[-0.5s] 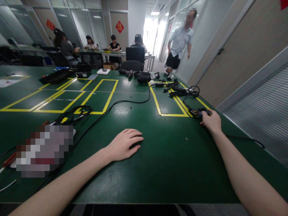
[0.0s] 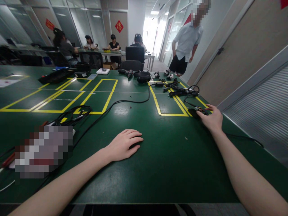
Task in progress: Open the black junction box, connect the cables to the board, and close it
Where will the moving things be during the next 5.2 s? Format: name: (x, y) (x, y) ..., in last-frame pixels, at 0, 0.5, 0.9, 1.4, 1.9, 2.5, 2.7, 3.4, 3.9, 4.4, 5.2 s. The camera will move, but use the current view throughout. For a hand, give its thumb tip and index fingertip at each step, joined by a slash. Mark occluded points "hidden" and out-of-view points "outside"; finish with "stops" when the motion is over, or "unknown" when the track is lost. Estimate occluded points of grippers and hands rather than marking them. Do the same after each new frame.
black junction box lid: (200, 114) (194, 115) (145, 128) (138, 131) (139, 130) (141, 132) stops
black junction box base: (194, 113) (184, 114) (149, 145) (146, 158) (146, 157) (146, 157) (146, 152) (144, 151) (145, 154) (143, 145) (144, 145)
green circuit board with power cables: (193, 112) (190, 113) (149, 137) (144, 144) (144, 142) (143, 144) (143, 142) (142, 140) (144, 150) (142, 142) (143, 142)
left hand: (139, 146)/(144, 142) (139, 146)/(144, 143) (142, 149)/(146, 138) (142, 151)/(145, 134) (138, 142)/(141, 138) (137, 142)/(138, 141) (137, 141)/(137, 142) (136, 136)/(137, 138) (133, 149)/(134, 151) (134, 141)/(135, 142) (136, 144)/(133, 147)

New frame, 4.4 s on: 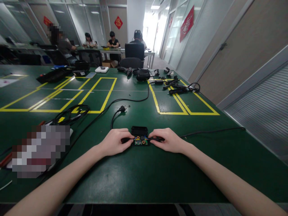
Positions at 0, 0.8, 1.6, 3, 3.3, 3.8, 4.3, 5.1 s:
black junction box lid: (140, 130) (140, 130) (141, 132) (142, 139) (142, 139) (143, 141) (142, 144) (143, 144)
green circuit board with power cables: (141, 141) (142, 141) (193, 110) stops
left hand: (132, 140)/(134, 141) (134, 143)/(132, 146) (137, 147)/(139, 138) (138, 147)/(138, 139) (138, 145)/(138, 138) (138, 145)/(139, 140) (141, 150)/(140, 143) (141, 149)/(138, 143)
right hand: (151, 141)/(149, 140) (151, 142)/(150, 145) (147, 133)/(146, 129) (149, 144)/(147, 141) (147, 146)/(142, 138) (146, 144)/(140, 139) (143, 150)/(141, 142) (145, 154)/(142, 142)

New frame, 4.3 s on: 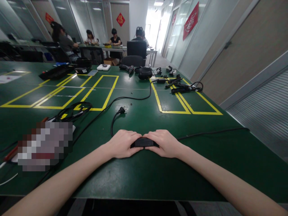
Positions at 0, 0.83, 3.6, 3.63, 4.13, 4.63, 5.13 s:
black junction box lid: (144, 142) (145, 142) (201, 109) (202, 109) (204, 110) (203, 112) (155, 118)
black junction box base: (144, 145) (145, 146) (194, 112) (194, 112) (194, 112) (190, 110) (150, 129)
green circuit board with power cables: (195, 109) (195, 109) (195, 109) (195, 109) (197, 108) (196, 110) (155, 124)
right hand: (144, 148)/(142, 140) (147, 152)/(143, 140) (201, 105)/(201, 105) (201, 105)/(201, 105) (195, 110)/(202, 102) (192, 112)/(196, 110) (155, 130)/(153, 122)

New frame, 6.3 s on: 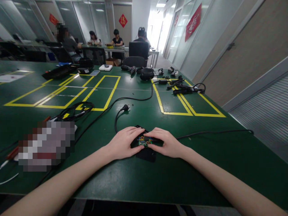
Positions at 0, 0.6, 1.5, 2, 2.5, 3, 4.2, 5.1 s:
black junction box base: (146, 155) (146, 152) (143, 147) (143, 147) (144, 148) (143, 143) stops
left hand: (142, 146)/(145, 131) (141, 144)/(142, 138) (132, 137)/(134, 136) (129, 143)/(131, 142) (130, 143)/(132, 143) (130, 141)/(133, 141) (138, 139)/(136, 137) (137, 144)/(142, 131)
right hand: (148, 145)/(143, 138) (147, 147)/(143, 132) (153, 137)/(153, 137) (153, 142)/(152, 144) (152, 149)/(150, 143) (151, 144)/(149, 140) (151, 135)/(147, 135) (150, 132)/(149, 129)

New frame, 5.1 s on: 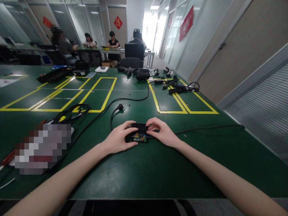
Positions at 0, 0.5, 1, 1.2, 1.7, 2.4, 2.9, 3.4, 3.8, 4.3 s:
black junction box lid: (140, 128) (140, 128) (140, 128) (140, 129) (141, 132) (140, 135) (141, 137) (143, 139) (143, 138) (139, 140)
left hand: (135, 143)/(139, 131) (135, 143)/(140, 123) (135, 143)/(140, 122) (135, 143)/(140, 125) (136, 143)/(138, 128) (138, 139)/(137, 134) (138, 140)/(136, 137) (141, 145)/(136, 141) (142, 145)/(139, 139) (143, 140)/(139, 144)
right hand: (147, 131)/(146, 128) (147, 132)/(143, 125) (148, 132)/(143, 125) (148, 129)/(144, 121) (151, 123)/(144, 121) (145, 143)/(140, 132) (146, 140)/(140, 135) (144, 144)/(140, 138) (142, 145)/(142, 139) (150, 140)/(140, 139)

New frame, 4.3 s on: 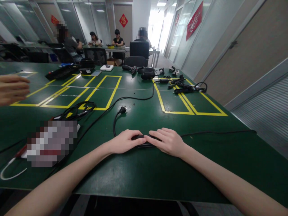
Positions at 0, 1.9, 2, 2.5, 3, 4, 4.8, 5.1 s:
black junction box lid: (144, 139) (203, 109) (203, 109) (215, 111) (217, 110) (207, 106) (158, 114) (144, 132)
black junction box base: (144, 145) (203, 113) (203, 112) (201, 113) (201, 113) (201, 113) (156, 126) (149, 157)
green circuit board with power cables: hidden hidden hidden (203, 111) (206, 108) (182, 111) (159, 122) (148, 144)
left hand: (147, 140)/(143, 143) (143, 146)/(146, 143) (143, 145)/(145, 143) (142, 145)/(146, 142) (143, 146)/(145, 143) (142, 145)/(145, 142) (142, 143)/(145, 142) (146, 149)/(141, 140)
right hand: (154, 140)/(144, 139) (198, 113)/(203, 107) (198, 114)/(203, 107) (205, 109)/(214, 104) (202, 110)/(213, 101) (176, 112)/(176, 109) (157, 127)/(157, 122) (147, 149)/(145, 142)

